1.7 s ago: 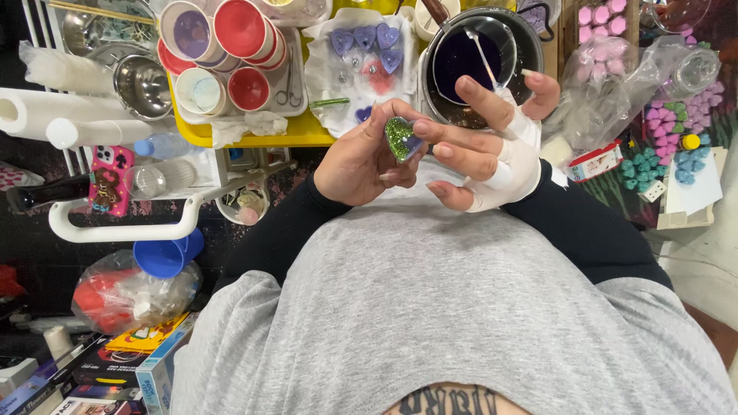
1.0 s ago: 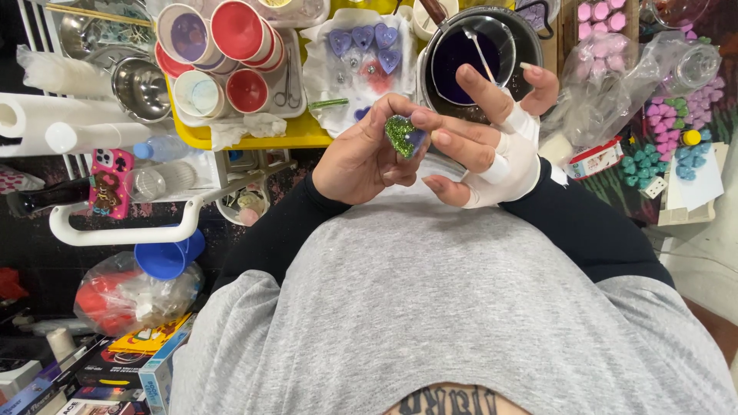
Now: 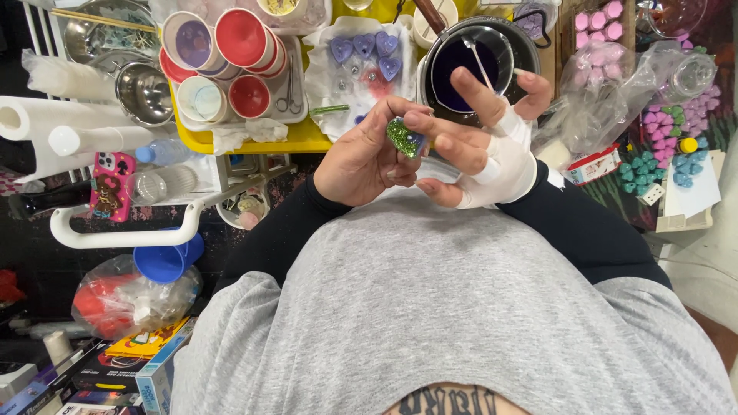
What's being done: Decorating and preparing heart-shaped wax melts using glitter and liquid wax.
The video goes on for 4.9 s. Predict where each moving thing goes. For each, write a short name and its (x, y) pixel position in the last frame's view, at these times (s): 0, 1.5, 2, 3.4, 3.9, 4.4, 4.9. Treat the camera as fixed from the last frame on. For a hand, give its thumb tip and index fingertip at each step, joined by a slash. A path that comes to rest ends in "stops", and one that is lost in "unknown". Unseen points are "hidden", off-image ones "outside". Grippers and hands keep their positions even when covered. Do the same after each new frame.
green glitter heart wax melt: (405, 136) (419, 127) (417, 128) (409, 122) (409, 117) (408, 120) (407, 127)
left hand: (375, 110)/(416, 115) (388, 129)/(416, 99) (388, 134)/(409, 98) (372, 119)/(408, 103) (371, 121)/(408, 97) (370, 121)/(410, 99) (373, 124)/(413, 106)
right hand: (428, 178)/(431, 132) (439, 174)/(446, 121) (439, 176)/(443, 124) (435, 188)/(436, 140) (420, 188)/(406, 142) (443, 190)/(438, 155) (428, 172)/(420, 134)

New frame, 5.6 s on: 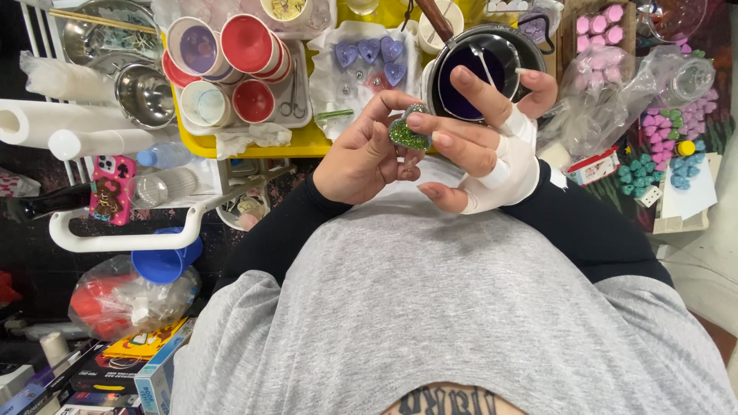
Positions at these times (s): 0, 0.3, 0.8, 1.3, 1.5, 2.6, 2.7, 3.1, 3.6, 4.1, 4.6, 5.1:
left hand: (372, 122)/(411, 105) (374, 124)/(413, 106) (373, 122)/(413, 103) (368, 119)/(409, 100) (367, 120)/(408, 109) (369, 123)/(407, 99) (370, 124)/(406, 99) (377, 133)/(404, 94) (380, 137)/(407, 96) (375, 136)/(407, 94) (363, 122)/(410, 95) (374, 128)/(408, 97)
right hand: (430, 175)/(433, 131) (431, 175)/(435, 126) (432, 189)/(426, 146) (426, 191)/(413, 150) (435, 189)/(428, 150) (435, 180)/(441, 126) (428, 177)/(433, 122) (427, 176)/(431, 123) (428, 175)/(431, 126) (437, 178)/(439, 135) (447, 183)/(460, 144) (413, 194)/(404, 148)

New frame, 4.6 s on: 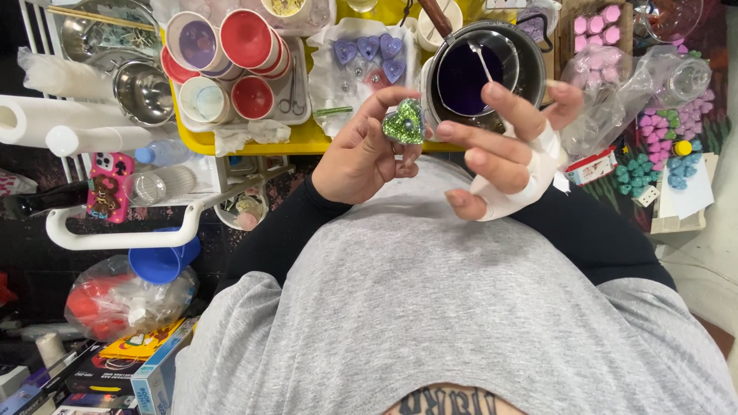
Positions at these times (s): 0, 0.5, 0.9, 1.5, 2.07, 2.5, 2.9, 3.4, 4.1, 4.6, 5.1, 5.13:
green glitter heart wax melt: (404, 122) (410, 119) (408, 122) (404, 131) (402, 133) (398, 133) (399, 137) (399, 138) (399, 137) (404, 130) stops
left hand: (366, 121)/(413, 95) (376, 127)/(411, 96) (370, 124)/(416, 99) (368, 122)/(423, 109) (365, 113)/(420, 113) (369, 96)/(415, 120) (371, 100)/(419, 133) (371, 99)/(417, 137) (373, 97)/(410, 136) (377, 100)/(418, 117) (379, 113)/(415, 100) (378, 113)/(415, 100)
right hand: (449, 183)/(463, 144) (415, 194)/(406, 148) (453, 207)/(437, 136) (436, 189)/(434, 143) (438, 181)/(456, 120) (415, 198)/(401, 167) (428, 195)/(429, 166) (430, 194)/(423, 169) (418, 186)/(418, 137) (428, 178)/(430, 125) (430, 180)/(437, 124) (430, 180)/(441, 124)

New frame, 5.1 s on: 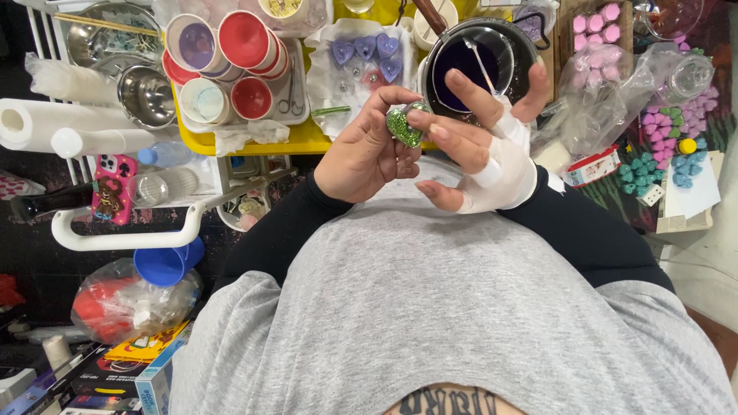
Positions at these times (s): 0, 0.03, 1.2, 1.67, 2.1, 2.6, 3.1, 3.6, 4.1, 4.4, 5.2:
green glitter heart wax melt: (405, 126) (405, 126) (408, 135) (409, 139) (407, 139) (406, 135) (406, 131) (405, 130) (405, 122) (410, 125) (409, 144)
left hand: (374, 113)/(410, 100) (373, 113)/(410, 99) (375, 121)/(414, 107) (375, 121)/(415, 115) (377, 120)/(418, 114) (374, 120)/(411, 114) (373, 120)/(410, 105) (369, 122)/(408, 105) (372, 114)/(409, 111) (378, 111)/(419, 111) (383, 108)/(421, 139)
right hand: (427, 180)/(432, 123) (427, 179)/(436, 124) (427, 178)/(442, 109) (430, 176)/(441, 104) (430, 177)/(438, 108) (434, 174)/(450, 112) (428, 174)/(442, 116) (432, 173)/(439, 118) (447, 182)/(461, 132) (429, 194)/(436, 155) (445, 188)/(459, 133)

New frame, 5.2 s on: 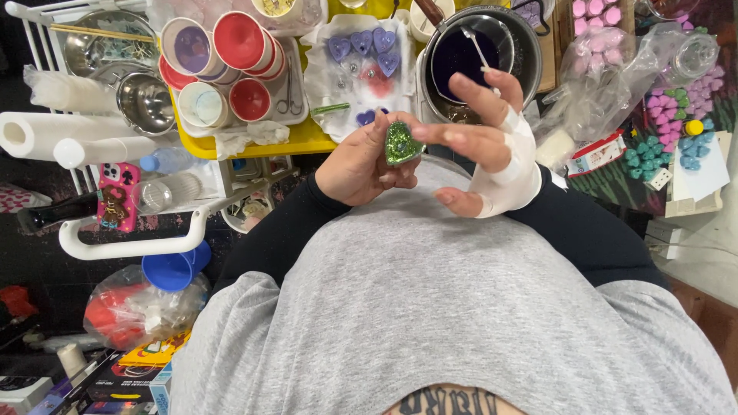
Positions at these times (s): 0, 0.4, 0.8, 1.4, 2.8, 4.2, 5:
green glitter heart wax melt: (401, 144) (399, 147) (395, 146) (393, 142) (379, 128) (396, 139) (398, 138)
left hand: (373, 109)/(413, 138) (377, 112)/(413, 142) (370, 113)/(406, 140) (364, 113)/(399, 133) (350, 107)/(398, 112) (375, 106)/(414, 137) (375, 103)/(409, 137)
right hand: (438, 187)/(448, 132) (425, 192)/(429, 147) (422, 183)/(413, 148) (426, 176)/(410, 137) (447, 160)/(440, 114) (435, 199)/(418, 165) (434, 180)/(423, 148)

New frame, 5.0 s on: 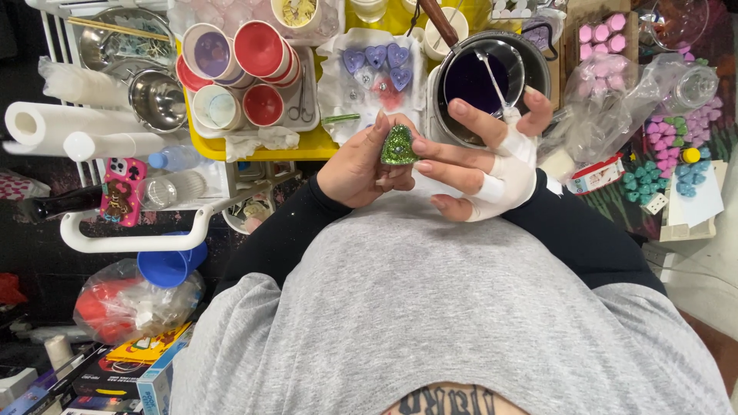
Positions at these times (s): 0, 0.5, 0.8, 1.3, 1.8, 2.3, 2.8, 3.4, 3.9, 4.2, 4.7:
green glitter heart wax melt: (398, 146) (405, 139) (406, 137) (406, 139) (409, 138) (415, 136) (415, 129) (393, 136) (392, 139) (394, 139) (406, 135)
left hand: (377, 111)/(409, 146) (379, 112)/(413, 125) (378, 116)/(413, 122) (380, 120)/(413, 126) (379, 123)/(414, 121) (386, 135)/(416, 116) (389, 137)/(411, 107) (380, 103)/(407, 140) (376, 105)/(407, 138) (376, 104)/(409, 136) (376, 114)/(414, 117)
right hand: (431, 189)/(422, 157) (451, 179)/(450, 126) (440, 179)/(440, 129) (431, 177)/(429, 130) (437, 175)/(441, 128) (439, 172)/(445, 131) (467, 174)/(467, 136) (422, 197)/(418, 134) (420, 193)/(415, 130) (421, 193)/(419, 136) (457, 170)/(450, 100)

